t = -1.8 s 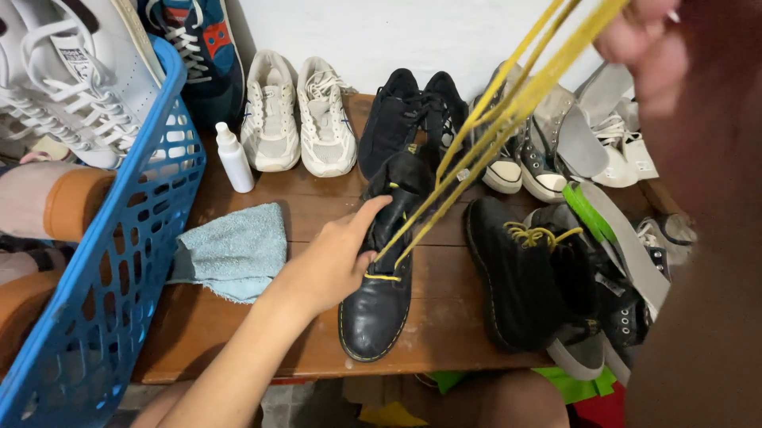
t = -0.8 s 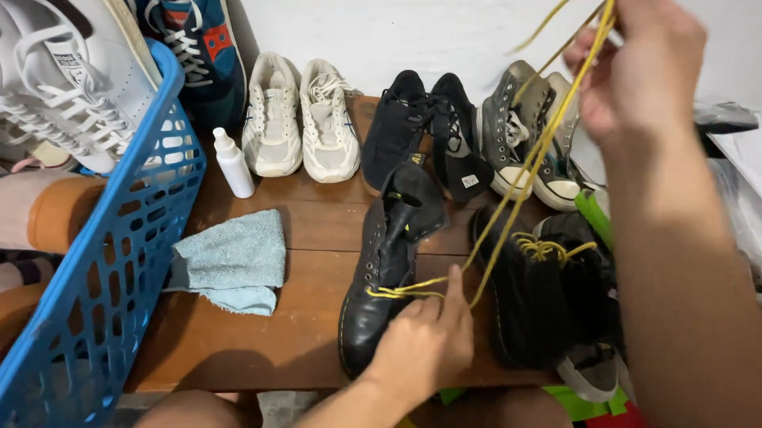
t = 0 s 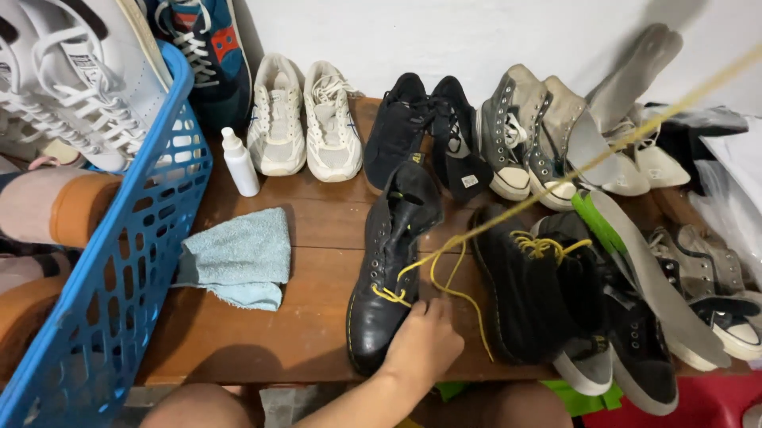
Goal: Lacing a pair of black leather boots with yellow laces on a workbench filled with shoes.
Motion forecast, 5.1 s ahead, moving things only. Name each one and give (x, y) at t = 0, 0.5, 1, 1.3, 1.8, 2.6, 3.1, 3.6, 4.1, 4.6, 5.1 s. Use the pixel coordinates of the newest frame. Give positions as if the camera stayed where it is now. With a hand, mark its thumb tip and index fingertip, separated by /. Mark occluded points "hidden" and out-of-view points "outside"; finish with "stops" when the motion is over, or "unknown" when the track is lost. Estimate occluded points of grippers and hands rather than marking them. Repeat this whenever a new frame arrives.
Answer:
yellow shoelace: (446, 252) (398, 293) (403, 284) (402, 287) (396, 291) (393, 295) (387, 298) (407, 306) (371, 278) (385, 288) (394, 292)
left hand: (444, 340)/(443, 337) (350, 274)/(355, 270) (373, 291)/(370, 274) (373, 288)/(370, 279) (369, 290)/(369, 284) (371, 290)/(370, 282) (371, 287)/(365, 295) (321, 246)/(358, 282) (234, 253)/(211, 300) (362, 293)/(361, 276) (366, 269)/(361, 294)

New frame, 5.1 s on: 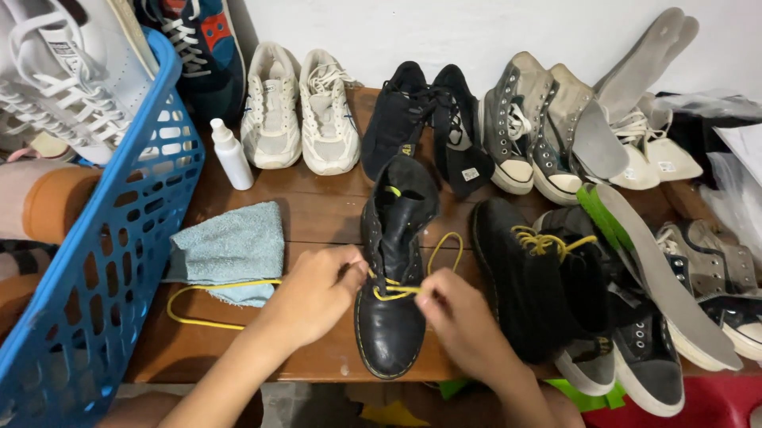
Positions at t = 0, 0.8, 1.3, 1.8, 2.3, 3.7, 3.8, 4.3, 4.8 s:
yellow shoelace: (391, 288) (399, 288) (403, 291) (367, 287) (366, 293) (303, 287) stops
left hand: (361, 264)/(356, 289) (366, 256)/(370, 242) (364, 257)/(384, 257) (323, 284)/(322, 264) (358, 308)/(371, 280) (387, 275)/(394, 281) (389, 274)/(395, 280) (386, 280)/(391, 281) (396, 280)/(397, 282)
right hand: (419, 298)/(424, 308) (573, 306)/(555, 331) (569, 287)/(549, 318) (430, 300)/(418, 305) (429, 291)/(421, 294) (415, 262)/(418, 249) stops

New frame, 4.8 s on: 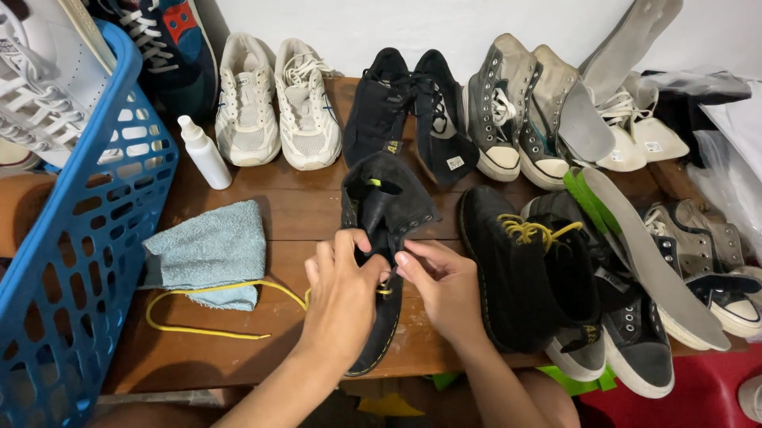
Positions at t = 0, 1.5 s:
yellow shoelace: (280, 289) (351, 287)
left hand: (378, 276)/(380, 278) (467, 391)/(474, 379)
right hand: (400, 261)/(401, 242) (427, 308)/(433, 333)

